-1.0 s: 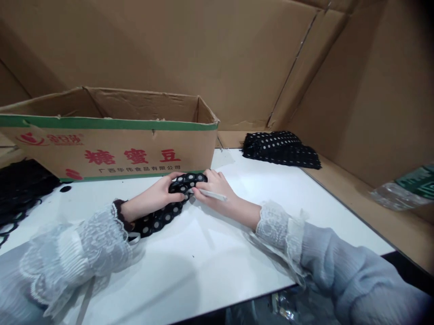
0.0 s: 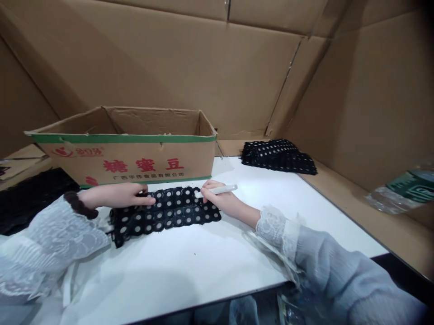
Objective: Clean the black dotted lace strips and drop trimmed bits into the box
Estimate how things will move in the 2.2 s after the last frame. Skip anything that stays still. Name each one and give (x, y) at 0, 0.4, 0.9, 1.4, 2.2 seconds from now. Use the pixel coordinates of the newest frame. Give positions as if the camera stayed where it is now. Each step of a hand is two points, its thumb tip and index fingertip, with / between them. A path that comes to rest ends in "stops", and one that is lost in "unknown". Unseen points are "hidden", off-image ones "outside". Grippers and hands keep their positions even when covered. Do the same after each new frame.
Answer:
black dotted lace strip: (165, 211) (174, 214) (167, 214) stops
white pen-shaped trimming tool: (219, 190) (216, 194) (212, 197) (216, 184) (213, 192)
left hand: (153, 201)/(145, 200) (186, 193)/(184, 190) (190, 194)/(186, 201) (186, 190)/(184, 195) (185, 200)/(187, 186)

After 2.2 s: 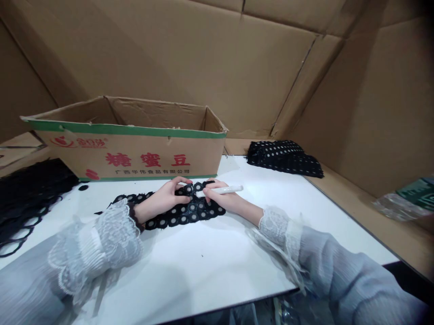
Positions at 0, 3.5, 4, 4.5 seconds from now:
black dotted lace strip: (170, 209) (157, 208) stops

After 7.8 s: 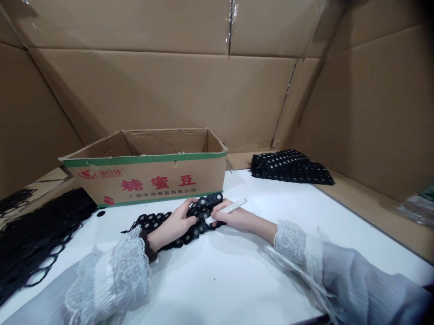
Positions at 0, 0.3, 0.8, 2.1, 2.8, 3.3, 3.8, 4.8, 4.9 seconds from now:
white pen-shaped trimming tool: (227, 210) (226, 212) (227, 211) (235, 203) (230, 208) (225, 223) (231, 202) (227, 214) (231, 204)
left hand: (194, 217)/(201, 203) (194, 215)/(199, 202) (201, 224)/(203, 201) (204, 208)/(206, 203) (201, 211)/(203, 213) (203, 213)/(199, 224) (204, 209)/(207, 212) (206, 212)/(208, 208) (205, 211)/(208, 205)
right hand: (213, 215)/(213, 226) (211, 218)/(211, 229) (214, 216)/(216, 226) (217, 197)/(220, 210) (213, 201)/(220, 214) (207, 209)/(209, 214) (215, 196)/(223, 209) (213, 203)/(216, 212) (214, 200)/(221, 211)

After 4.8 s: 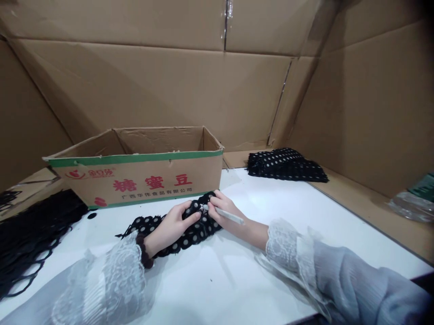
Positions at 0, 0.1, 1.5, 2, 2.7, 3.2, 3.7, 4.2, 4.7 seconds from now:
white pen-shaped trimming tool: (224, 214) (228, 204) (230, 212) (227, 203) (228, 208) (225, 213) (235, 202) (234, 209) (226, 210)
left hand: (203, 212)/(205, 208) (202, 211)/(204, 205) (203, 218)/(203, 217) (199, 213)/(201, 209) (199, 221)/(200, 197) (196, 221)/(201, 201) (198, 204)/(203, 203) (199, 204)/(200, 207) (200, 213)/(197, 221)
right hand: (209, 203)/(213, 212) (211, 200)/(218, 211) (210, 210)/(222, 218) (210, 207)/(218, 218) (210, 210)/(222, 218) (207, 211)/(216, 220) (216, 195)/(220, 209) (212, 201)/(219, 211) (208, 200)/(216, 209)

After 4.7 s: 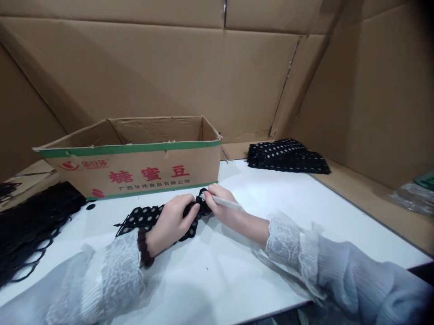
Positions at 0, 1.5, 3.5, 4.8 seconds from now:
black dotted lace strip: (167, 220) (165, 221) (174, 223) (177, 219)
white pen-shaped trimming tool: (223, 202) (233, 194) (239, 191) (239, 195)
left hand: (198, 205)/(194, 212) (196, 205)/(196, 207) (147, 195)/(136, 198) (208, 204)/(205, 200)
right hand: (206, 192)/(213, 201) (212, 191)/(217, 204) (224, 199)/(232, 204) (219, 192)/(229, 203)

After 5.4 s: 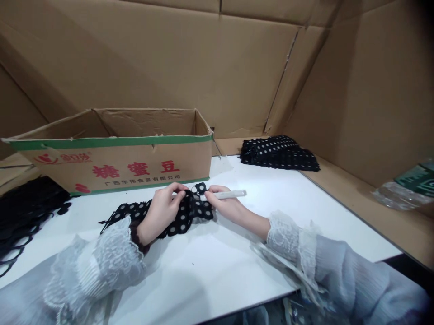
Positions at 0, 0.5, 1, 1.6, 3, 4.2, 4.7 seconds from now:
white pen-shaped trimming tool: (224, 195) (232, 189) (231, 192) (232, 192) (235, 190) (237, 191) (238, 193)
right hand: (207, 193)/(218, 201) (216, 195)/(223, 203) (215, 199)/(223, 206) (215, 198)/(223, 206) (217, 194)/(219, 203) (216, 190)/(217, 201) (217, 186)/(212, 197)

